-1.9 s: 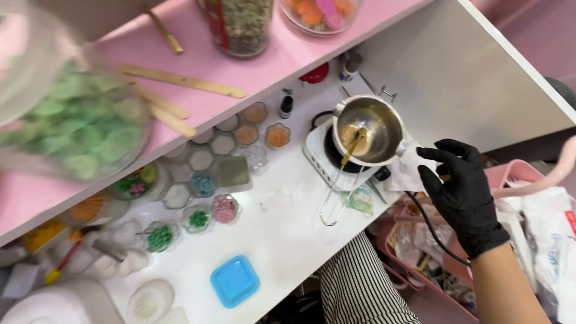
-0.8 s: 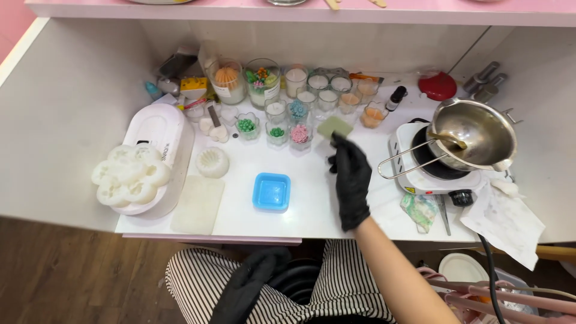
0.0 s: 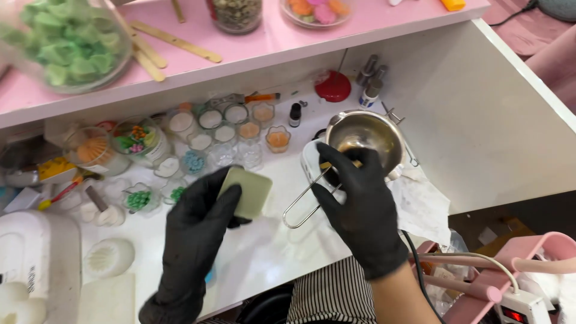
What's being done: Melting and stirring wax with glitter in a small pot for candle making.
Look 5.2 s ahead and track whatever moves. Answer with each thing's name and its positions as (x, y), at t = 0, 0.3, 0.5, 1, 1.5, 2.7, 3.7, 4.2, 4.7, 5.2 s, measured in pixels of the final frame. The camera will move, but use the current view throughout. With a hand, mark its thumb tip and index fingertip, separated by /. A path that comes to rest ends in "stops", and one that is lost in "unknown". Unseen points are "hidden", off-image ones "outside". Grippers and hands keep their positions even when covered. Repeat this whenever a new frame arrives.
square green wax block: (247, 192) (317, 143) (362, 138) (363, 162) (366, 163) (368, 165) (347, 168) stops
long gold stirring spoon: (329, 166) (385, 153) (429, 142) (464, 141) (457, 146) (475, 150) (388, 156) (388, 157) (403, 158) (369, 174)
steel melting pot with wire handle: (364, 144) (364, 144) (364, 144) (364, 144) (364, 144) (364, 144) (367, 150) (360, 158) stops
left hand: (235, 195)/(234, 175) (310, 142)/(309, 127) (361, 136)/(361, 124) (353, 151)/(367, 143) (366, 145)/(377, 139) (359, 162)/(367, 149) (339, 212)/(331, 175) (329, 223)/(321, 186) (334, 225)/(324, 184) (343, 220)/(327, 174)
right hand: (320, 188)/(321, 157) (404, 142)/(399, 129) (473, 136)/(470, 131) (513, 146)/(518, 133) (503, 152)/(506, 138) (536, 165)/(533, 149) (411, 165)/(412, 143) (425, 169)/(426, 146) (444, 173)/(442, 157) (394, 183)/(390, 163)

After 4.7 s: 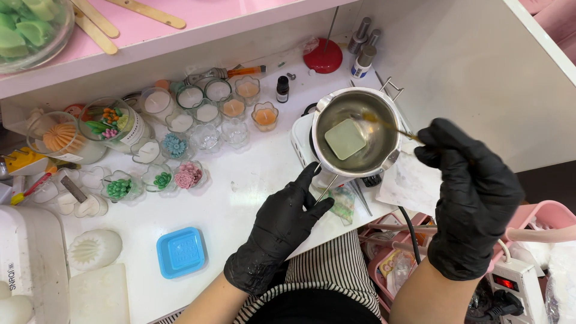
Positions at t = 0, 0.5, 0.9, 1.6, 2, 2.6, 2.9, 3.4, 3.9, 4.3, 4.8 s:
long gold stirring spoon: (402, 133) (365, 152) (365, 141) (394, 131) (372, 149) (362, 149) stops
blue square silicone mold: (182, 252) (182, 252) (182, 252) (182, 252) (182, 252) (182, 252) (182, 252) (174, 254) (161, 253) (206, 245) (216, 243)
left hand: (327, 206)/(316, 164) (337, 202)/(318, 153) (334, 205)/(315, 154) (332, 203)/(314, 156) (332, 201)/(315, 154) (219, 211)/(218, 190) (163, 257)/(156, 242) (183, 251)/(176, 244) (171, 249)/(171, 239) (210, 242)/(207, 234) (206, 239)/(197, 225)
right hand: (447, 149)/(446, 130) (392, 160)/(387, 139) (394, 150)/(388, 131) (420, 147)/(423, 136) (408, 151)/(407, 135) (394, 184)/(396, 165) (269, 285)/(252, 273) (216, 237)/(203, 213) (238, 231)/(223, 213) (330, 223)/(323, 213) (420, 188)/(421, 176)

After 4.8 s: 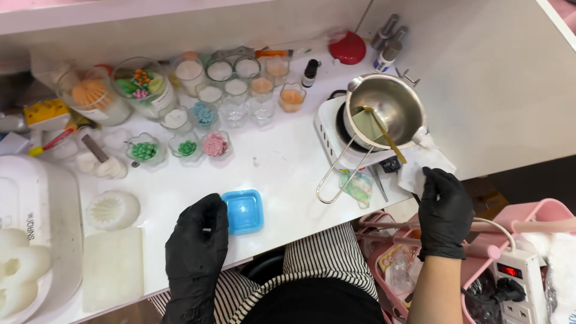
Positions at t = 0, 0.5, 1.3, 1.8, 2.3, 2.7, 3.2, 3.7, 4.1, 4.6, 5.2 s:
blue square silicone mold: (242, 212) (242, 196) (245, 207) (235, 209) (225, 210) (236, 207) (233, 205) (240, 204) (241, 202) (241, 201) (240, 184)
crumpled white tissue wad: (425, 140) (425, 140) (481, 143) (238, 200) (219, 209) (239, 187) (245, 177) (250, 167) (258, 177) (264, 208) (227, 223)
left hand: (224, 212)/(214, 198) (262, 206)/(255, 192) (228, 217)/(221, 199) (247, 233)/(206, 178) (247, 224)/(215, 173) (249, 223)/(212, 169) (249, 220)/(210, 168) (253, 223)/(223, 173) (254, 220)/(230, 177) (255, 221)/(230, 176) (259, 228)/(233, 177)
right hand: (428, 180)/(430, 169) (405, 181)/(414, 160) (466, 159)/(478, 157) (256, 206)/(253, 197) (232, 214)/(232, 205) (254, 191)/(247, 179) (238, 199)/(230, 182) (255, 176)/(247, 159) (267, 187)/(257, 174) (276, 204)/(268, 192) (239, 221)/(234, 212)

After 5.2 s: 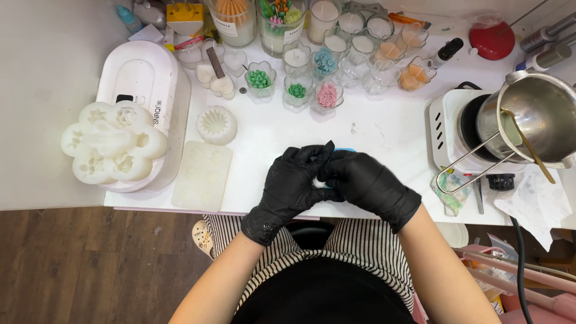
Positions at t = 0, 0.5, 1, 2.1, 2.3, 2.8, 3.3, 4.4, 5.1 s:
blue square silicone mold: (343, 151) (338, 169) (345, 156) (339, 165) (282, 139) (281, 127) (288, 137) stops
crumpled white tissue wad: (320, 183) (379, 170) (336, 174) (371, 184) (375, 186) (368, 182) (364, 180) (357, 178) (354, 174)
white flower-shaped multi-cavity mold: (113, 143) (113, 143) (113, 143) (113, 143) (113, 143) (113, 143) (113, 143) (113, 143) (125, 136)
left hand: (341, 201)/(333, 143) (329, 196)/(332, 178) (324, 171)/(327, 169) (307, 172)/(311, 168) (277, 162)/(277, 149) (295, 173)/(290, 146) (166, 171)/(79, 167) (253, 180)/(227, 141) (166, 163)/(116, 143)
right hand: (325, 186)/(322, 176) (387, 169)/(387, 157) (345, 195)/(337, 178) (383, 190)/(388, 176) (386, 191)/(390, 178) (381, 186)/(383, 173) (379, 182)/(380, 171) (370, 180)/(371, 165) (369, 177)/(369, 163)

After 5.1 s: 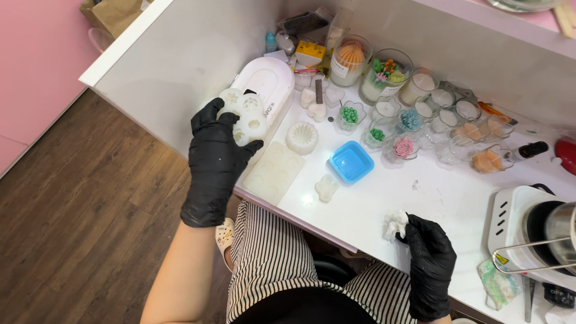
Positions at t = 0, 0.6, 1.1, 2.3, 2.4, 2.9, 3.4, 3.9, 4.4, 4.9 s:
crumpled white tissue wad: (396, 225) (418, 234) (431, 254) (423, 265) (430, 254) (371, 166) (186, 141) (263, 130) (246, 116) (246, 116)
white paper towel sheet: outside outside outside outside outside (439, 298) (285, 186) (274, 117) (257, 125) (257, 125)
white flower-shaped multi-cavity mold: (241, 115) (361, 168) (397, 208) (416, 214) stops
left hand: (256, 147)/(233, 118) (354, 206)/(341, 163) (383, 239)/(388, 208) (428, 264)/(419, 250) (435, 259)/(426, 245) (367, 162)/(364, 152) (163, 143)/(152, 129) (257, 113)/(249, 111) (231, 97)/(220, 84) (360, 183)/(364, 167)
right hand: (410, 232)/(414, 220) (433, 242)/(430, 228) (450, 264)/(448, 248) outside outside outside/(483, 303) (337, 165)/(320, 150) (272, 80)/(274, 69) (318, 121)/(317, 98) outside

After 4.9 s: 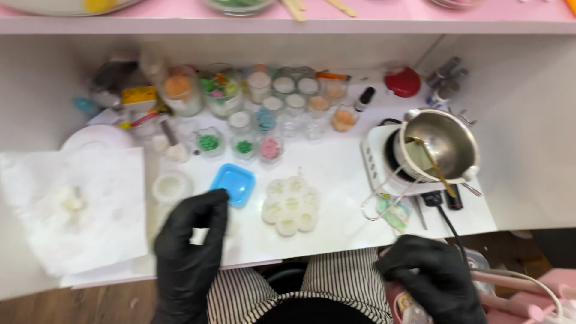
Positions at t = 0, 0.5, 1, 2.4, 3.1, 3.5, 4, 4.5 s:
long gold stirring spoon: (435, 167) (456, 151) (486, 172) (474, 156) (475, 152) (477, 161) (478, 155) (506, 173)
steel melting pot with wire handle: (437, 146) (437, 146) (445, 146) (443, 148) (440, 148) (441, 148) (440, 150) (454, 155)
left hand: (223, 210)/(216, 195) (400, 219)/(383, 153) (393, 212)/(386, 172) (396, 216)/(389, 173) (394, 216)/(386, 173) (394, 215)/(387, 172) (390, 216)/(386, 174) (405, 224)/(404, 178)
right hand: (398, 272)/(394, 262) (455, 197)/(468, 176) (499, 191)/(508, 186) (493, 174)/(487, 173) (489, 159)/(481, 159) (493, 165)/(481, 167) (493, 161)/(484, 163) (542, 173)/(527, 166)

